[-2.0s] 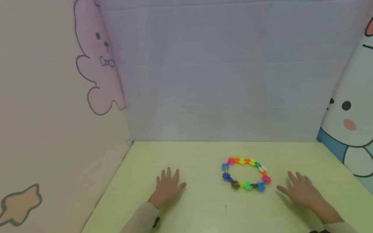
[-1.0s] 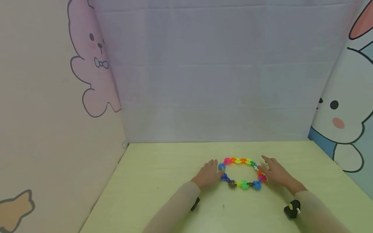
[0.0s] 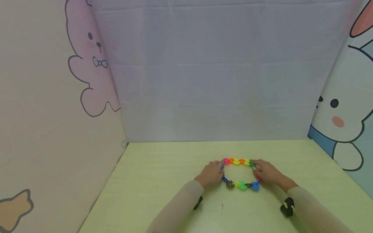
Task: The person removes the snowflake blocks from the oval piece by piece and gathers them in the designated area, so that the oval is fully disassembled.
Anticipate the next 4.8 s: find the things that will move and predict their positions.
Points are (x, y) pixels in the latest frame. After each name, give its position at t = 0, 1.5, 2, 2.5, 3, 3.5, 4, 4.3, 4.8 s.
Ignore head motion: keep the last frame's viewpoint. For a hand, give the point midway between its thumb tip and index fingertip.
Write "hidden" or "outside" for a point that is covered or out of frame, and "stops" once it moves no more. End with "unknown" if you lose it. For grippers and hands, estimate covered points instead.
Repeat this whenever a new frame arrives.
multicolored snowflake block oval: (241, 174) (220, 185) (210, 186) (202, 186) stops
yellow snowflake block: (247, 162) (227, 171) (217, 172) (209, 171) (209, 171) (208, 170) (207, 168) stops
green snowflake block: (252, 165) (231, 174) (222, 174) (214, 174) (214, 172) (213, 171) (212, 169) stops
left hand: (223, 166) (203, 181) (194, 183) (186, 182) (186, 181) (194, 171) (201, 170) (201, 168) (203, 167)
right hand: (250, 166) (229, 176) (220, 177) (212, 175) (210, 173) (208, 170) (207, 169) stops

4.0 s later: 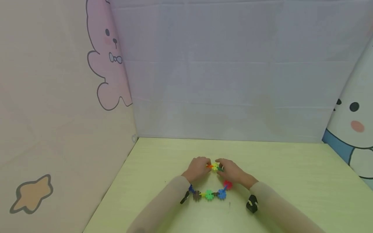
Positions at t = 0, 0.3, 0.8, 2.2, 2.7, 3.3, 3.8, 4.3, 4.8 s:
multicolored snowflake block oval: (210, 182) (209, 181) (210, 182) (214, 184) (218, 185) stops

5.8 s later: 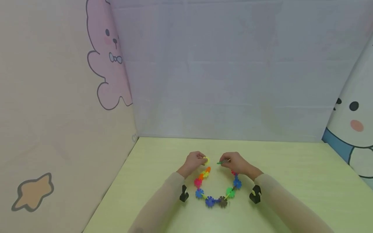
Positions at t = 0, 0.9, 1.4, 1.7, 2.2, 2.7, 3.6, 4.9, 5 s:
yellow snowflake block: (206, 160) (184, 159) (175, 160) (171, 161) (166, 160) (165, 159) stops
left hand: (206, 160) (183, 159) (173, 161) (169, 162) (164, 160) (163, 159) (166, 156) (213, 164) (214, 164)

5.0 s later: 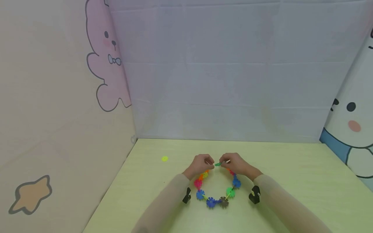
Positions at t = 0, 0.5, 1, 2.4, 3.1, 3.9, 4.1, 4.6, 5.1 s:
green snowflake block: (218, 164) (218, 164) (219, 163) (217, 164) (216, 162) (215, 162) (212, 161) (196, 156) (184, 159)
left hand: (213, 165) (215, 166) (216, 166) (216, 165) (217, 163) (215, 164) (213, 162) (196, 157) (184, 159)

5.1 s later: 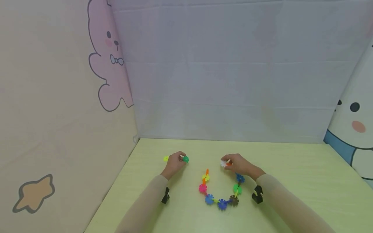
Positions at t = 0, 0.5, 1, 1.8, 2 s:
green snowflake block: (186, 159) (180, 160) (178, 160) (179, 157) hidden
left hand: (185, 159) (179, 160) (177, 159) (181, 157) (186, 158)

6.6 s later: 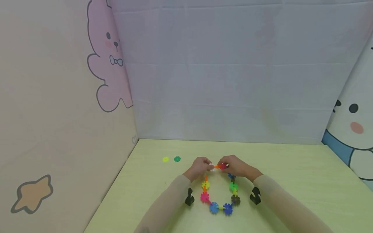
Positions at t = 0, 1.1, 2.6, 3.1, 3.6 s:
white snowflake block: (212, 167) (190, 165) (162, 168) (160, 169) hidden
left hand: (212, 166) (191, 164) (160, 167) (160, 167) (169, 162)

